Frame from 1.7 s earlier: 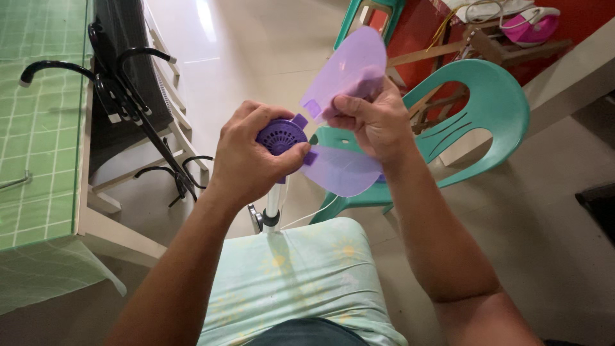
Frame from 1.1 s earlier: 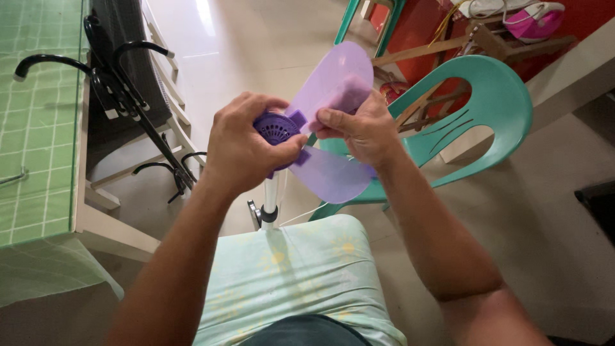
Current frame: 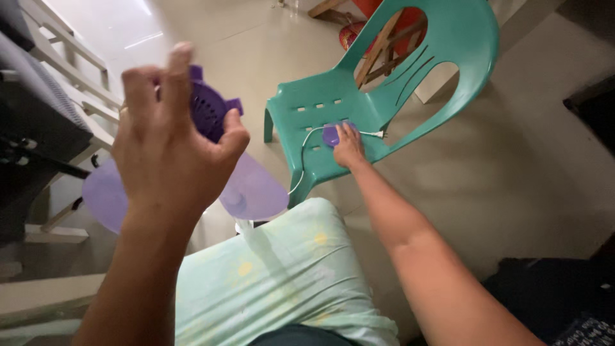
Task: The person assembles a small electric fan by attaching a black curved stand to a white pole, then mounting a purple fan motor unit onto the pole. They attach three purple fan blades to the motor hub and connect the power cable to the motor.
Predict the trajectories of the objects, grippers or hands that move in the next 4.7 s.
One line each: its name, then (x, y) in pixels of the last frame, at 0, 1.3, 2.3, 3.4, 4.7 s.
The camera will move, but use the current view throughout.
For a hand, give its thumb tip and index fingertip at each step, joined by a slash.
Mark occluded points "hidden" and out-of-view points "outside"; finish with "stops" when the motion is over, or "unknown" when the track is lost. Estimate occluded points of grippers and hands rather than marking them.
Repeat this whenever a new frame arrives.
purple fan motor hub on white stand: (204, 111) (239, 72) (116, 177) (132, 177) (91, 203)
translucent purple fan blade: (104, 194) (120, 151) outside (91, 295) (69, 281)
translucent purple fan blade: (252, 189) (274, 164) (205, 257) (221, 231) (188, 250)
translucent purple fan blade: (336, 135) (369, 107) (241, 133) (242, 121) (193, 143)
left hand: (225, 126)/(183, 55) (268, 87)/(243, 21) (178, 171)/(159, 152) (160, 195)/(123, 136) (344, 197)/(336, 163)
right hand: (338, 145)/(337, 125) (359, 106)/(361, 107) (246, 125)/(244, 93) (228, 133)/(221, 135) (334, 154)/(343, 130)

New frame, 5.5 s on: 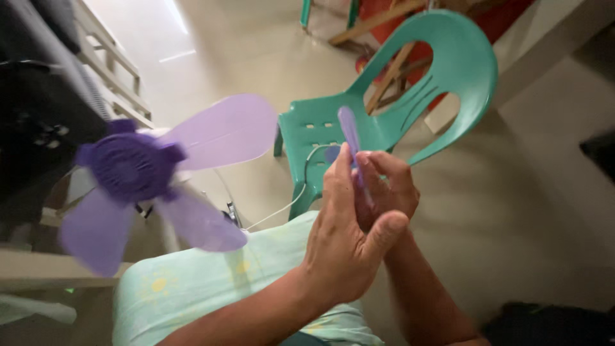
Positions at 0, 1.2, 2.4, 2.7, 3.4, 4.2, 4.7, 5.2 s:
purple fan motor hub on white stand: (130, 166) (165, 161) (178, 159) (152, 167) (152, 167) (137, 165) (127, 163) (123, 166)
translucent purple fan blade: (96, 231) (57, 254) (42, 223) (39, 217) stops
translucent purple fan blade: (202, 223) (204, 236) (177, 237) (171, 238) stops
translucent purple fan blade: (221, 133) (238, 145) (242, 186) (243, 175) stops
translucent purple fan blade: (353, 149) (191, 38) (203, 77) (191, 71) stops
translucent purple fan blade: (332, 154) (332, 154) (332, 154) (332, 154) (333, 175) hidden outside outside
left hand: (397, 222)/(341, 152) (206, 175)/(159, 131) (244, 191)/(180, 122) (368, 246)/(372, 201) (334, 204)/(322, 178) (104, 129)/(98, 119) (88, 83)/(76, 91) (103, 90)/(88, 97)
right hand: (361, 161)/(372, 154) (192, 91)/(196, 86) (304, 98)/(291, 95) (334, 147)/(338, 139) (333, 180)/(337, 180) (244, 188)/(254, 143) (169, 190)/(148, 139) (174, 190)/(143, 145)

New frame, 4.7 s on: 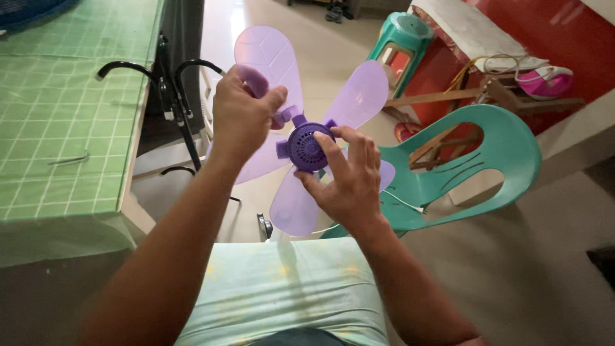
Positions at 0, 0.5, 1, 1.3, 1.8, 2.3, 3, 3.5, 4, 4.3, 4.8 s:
purple fan motor hub on white stand: (308, 146) (312, 147) (317, 153) (317, 157) (317, 157) (316, 153) (318, 138) (319, 143) (318, 128) (334, 128) (330, 121)
translucent purple fan blade: (259, 161) (259, 161) (259, 161) (259, 161) (259, 161) (231, 165) (269, 217) (271, 221) (299, 215) (297, 203) (360, 175)
translucent purple fan blade: (295, 204) (295, 204) (295, 204) (295, 204) (295, 204) (309, 220) (333, 202) (333, 204) (363, 188) (370, 209) (386, 208)
translucent purple fan blade: (383, 175) (383, 175) (383, 175) (383, 175) (383, 175) (357, 179) (375, 130) (372, 127) (371, 108) (389, 117) (394, 104)
translucent purple fan blade: (360, 94) (360, 94) (360, 94) (360, 94) (360, 94) (360, 101) (323, 73) (311, 77) (302, 87) (329, 89) (331, 78)
translucent purple fan blade: (267, 67) (281, 72) (284, 84) (281, 91) (281, 91) (282, 89) (242, 111) (239, 121) (247, 123) (271, 105) (275, 100)
left hand: (282, 88)/(269, 91) (291, 95)/(276, 97) (295, 112)/(282, 114) (274, 95)/(233, 76) (165, 173)/(187, 81) (317, 190)/(317, 140) (325, 169)/(341, 149) (312, 165)/(333, 144) (318, 155)/(343, 126) (324, 157)/(353, 134) (320, 161)/(344, 157)
right hand: (301, 176)/(318, 135) (303, 176)/(313, 138) (301, 182)/(315, 144) (300, 191)/(327, 142) (507, 137)/(454, 93) (353, 170)/(357, 155) (325, 168)/(320, 173) (324, 177)/(322, 178) (377, 176)/(376, 178) (375, 210)/(376, 210) (418, 156)/(408, 150)

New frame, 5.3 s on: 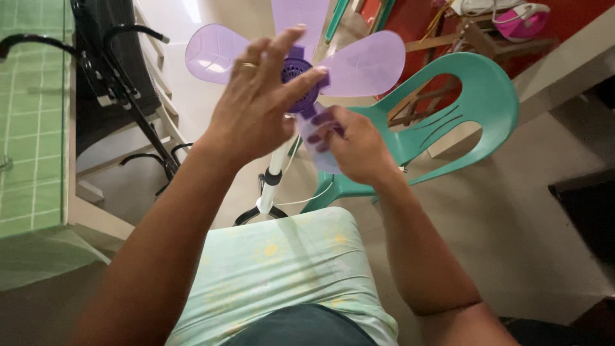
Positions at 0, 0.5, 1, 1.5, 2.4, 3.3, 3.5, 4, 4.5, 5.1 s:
purple fan motor hub on white stand: (298, 84) (300, 99) (308, 105) (313, 108) (286, 101) (271, 95) (271, 95) (280, 89) (279, 88) (258, 82)
translucent purple fan blade: (324, 142) (321, 160) (337, 163) (348, 164) (341, 161) (357, 167) (357, 167) (357, 167) hidden hidden
translucent purple fan blade: (365, 65) (365, 86) (369, 84) (372, 82) (349, 69) (336, 61) (336, 61) (313, 152) (299, 152) (325, 193)
translucent purple fan blade: (299, 19) (309, 19) (306, 24) (304, 27) (274, 45) (263, 29) (263, 29) (345, 78) (346, 87) (324, 71)
translucent purple fan blade: (216, 54) (221, 52) (222, 71) (225, 79) (196, 86) (194, 81) (194, 81) (285, 19) (297, 15) (263, 33)
left hand: (283, 115)/(317, 74) (284, 121)/(316, 70) (289, 130)/(318, 78) (298, 132)/(321, 78) (290, 130)/(296, 69) (288, 155)/(254, 120) (275, 144)/(231, 110) (293, 83)/(250, 60) (303, 75)/(271, 65) (287, 71)/(266, 65)
right hand: (321, 130)/(312, 126) (308, 125)/(304, 127) (322, 132)/(321, 137) (330, 134)/(334, 139) (359, 149)/(360, 141) (398, 115)/(405, 104) (342, 83)/(342, 49) (297, 121)/(296, 128) (290, 115)/(285, 124) (315, 157)/(315, 169)

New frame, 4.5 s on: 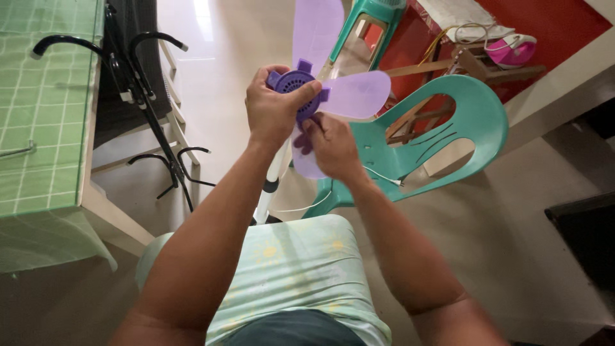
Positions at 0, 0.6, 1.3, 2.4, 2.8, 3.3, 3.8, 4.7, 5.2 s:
purple fan motor hub on white stand: (296, 93) (278, 88) (297, 83) (301, 88) (282, 82) (285, 86) (288, 81) (288, 81) (275, 83)
translucent purple fan blade: (309, 154) (331, 195) (358, 176) (354, 176) (354, 176) hidden hidden hidden hidden
translucent purple fan blade: (357, 94) (339, 79) (356, 78) (297, 157) (284, 155) (318, 175) (352, 178) (370, 167) hidden
translucent purple fan blade: (317, 31) (285, 45) (288, 49) (360, 112) (353, 100) (351, 98) (315, 102) (332, 103) (284, 149)
left hand: (319, 83)/(290, 73) (305, 78)/(286, 73) (301, 85)/(274, 71) (323, 80)/(295, 70) (304, 61)/(283, 63) (286, 69)/(257, 55) (316, 169)/(310, 167) (271, 110)/(237, 100) (297, 72)/(262, 60)
right hand: (305, 119)/(299, 127) (324, 160)/(323, 172) (369, 173)/(376, 171) (298, 119)/(289, 125) (292, 118)/(288, 126) (328, 147)/(323, 148) (368, 180)/(367, 180) (337, 102)/(342, 77) (283, 126)/(274, 117)

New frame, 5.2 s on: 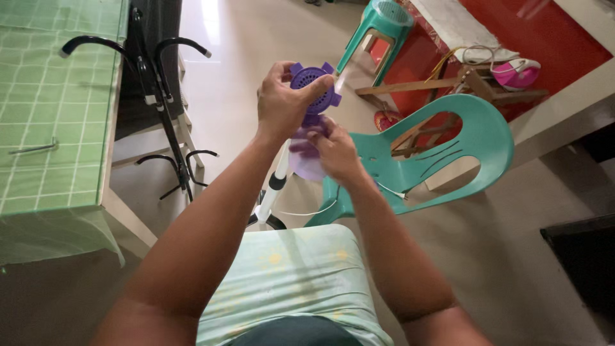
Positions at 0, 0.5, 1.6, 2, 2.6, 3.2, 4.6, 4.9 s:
purple fan motor hub on white stand: (313, 89) (310, 87) (339, 112) (336, 123) (329, 132) (333, 126) (345, 120) (345, 117)
translucent purple fan blade: (307, 154) (315, 154) (368, 174) (374, 167) stops
left hand: (330, 80)/(294, 66) (329, 75)/(306, 71) (323, 98)/(314, 96) (317, 106)/(318, 108) (307, 165)/(305, 119) (331, 149)/(329, 134) (330, 145)/(319, 152) (331, 142)/(320, 148)
right hand: (311, 131)/(302, 122) (313, 119)/(309, 129) (369, 175)/(371, 175) (340, 134)/(335, 121) (341, 153)/(330, 169) (333, 157)/(336, 163) (343, 157)/(333, 169) (330, 163)/(327, 165)

